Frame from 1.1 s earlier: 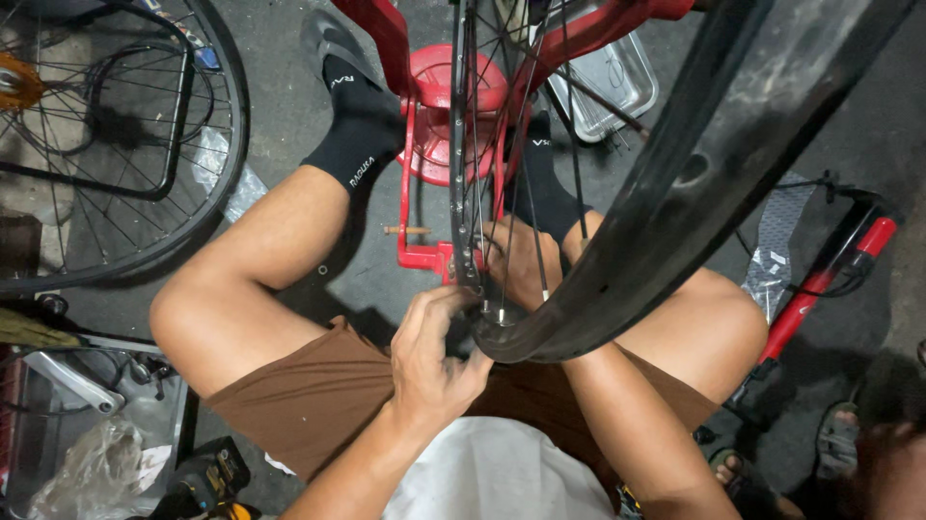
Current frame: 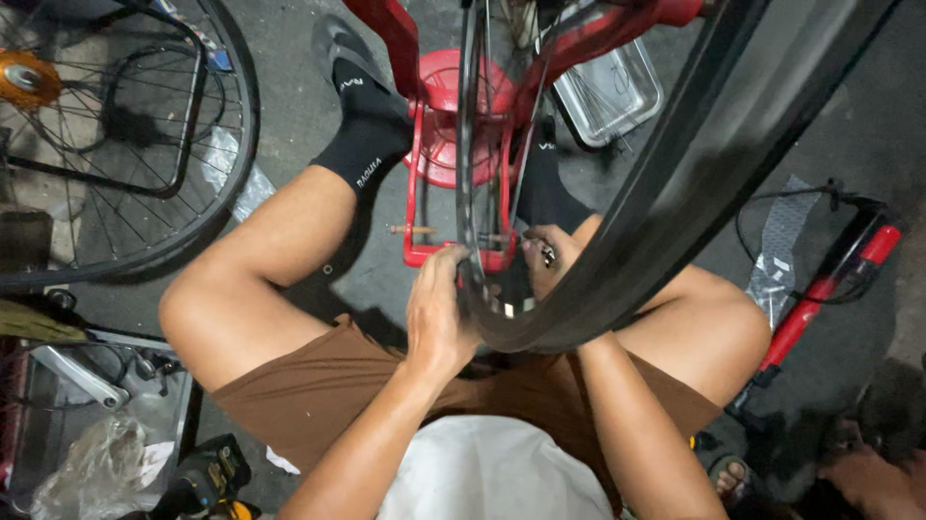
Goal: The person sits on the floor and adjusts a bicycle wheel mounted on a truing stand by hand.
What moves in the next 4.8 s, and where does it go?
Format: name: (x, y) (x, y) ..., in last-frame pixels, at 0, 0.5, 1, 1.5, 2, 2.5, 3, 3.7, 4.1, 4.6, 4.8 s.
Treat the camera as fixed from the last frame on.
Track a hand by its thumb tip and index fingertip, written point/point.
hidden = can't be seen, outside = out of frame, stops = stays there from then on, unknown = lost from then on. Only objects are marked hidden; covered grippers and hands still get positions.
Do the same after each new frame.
small round silver spoke wrench: (547, 254) (548, 258) (548, 262) (538, 248) (534, 254) (528, 250) (505, 249) (493, 237) (491, 239) (481, 237) (480, 236)
left hand: (484, 293)/(463, 250) (471, 316)/(461, 262) (484, 307)/(471, 263) (483, 323)/(461, 273) (508, 341)/(486, 301) (497, 323)/(478, 289) (497, 294)/(467, 253) (497, 291)/(468, 232) (498, 281)/(464, 234) (492, 285)/(463, 235) (490, 286)/(461, 234)
right hand: (528, 243)/(533, 231) (532, 256)/(538, 248) (528, 259)/(539, 244) (540, 255)/(537, 233) (536, 260)/(532, 237) (524, 270)/(530, 237) (513, 246)/(507, 235) (507, 240)/(499, 230) (494, 241)/(489, 225) (486, 235)/(479, 222) (484, 235)/(478, 225)

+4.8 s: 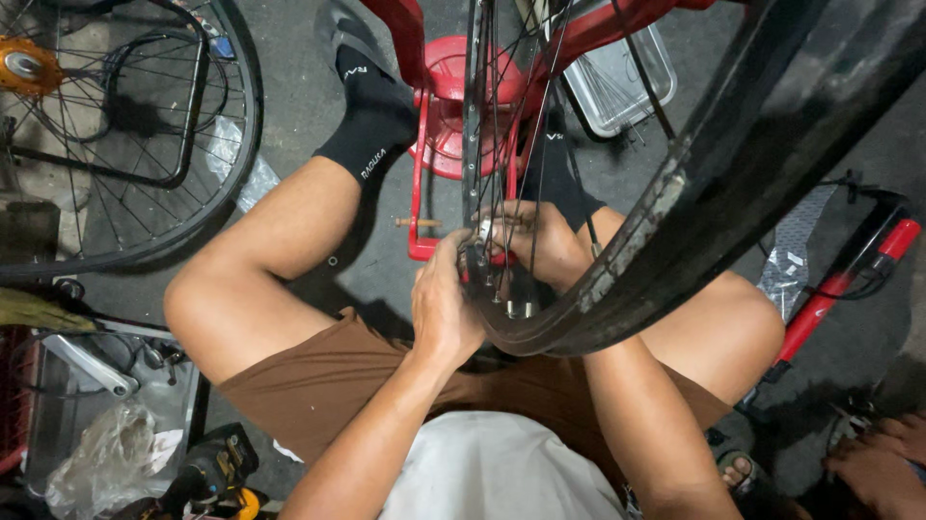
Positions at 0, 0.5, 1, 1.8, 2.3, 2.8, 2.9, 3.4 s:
black spoked bicycle wheel without tire: (671, 181) (659, 182) (653, 185) (672, 178) (668, 177) (677, 174) stops
small round silver spoke wrench: (485, 230) (480, 228) (482, 229) (476, 222) (472, 216) (483, 216) (482, 218) (503, 193)
left hand: (495, 281)/(466, 228) (500, 273)/(464, 226) (499, 274)/(463, 226) (494, 276)/(463, 223) (485, 276)/(435, 204) (498, 274)/(473, 219) (500, 275)/(472, 219) (512, 296)/(488, 267)
right hand: (489, 229)/(482, 218) (492, 231)/(490, 220) (493, 223)/(489, 210) (486, 231)/(486, 222) (478, 222)/(471, 215) (491, 216)/(474, 214) (490, 213)/(468, 214) (507, 195)/(514, 186)

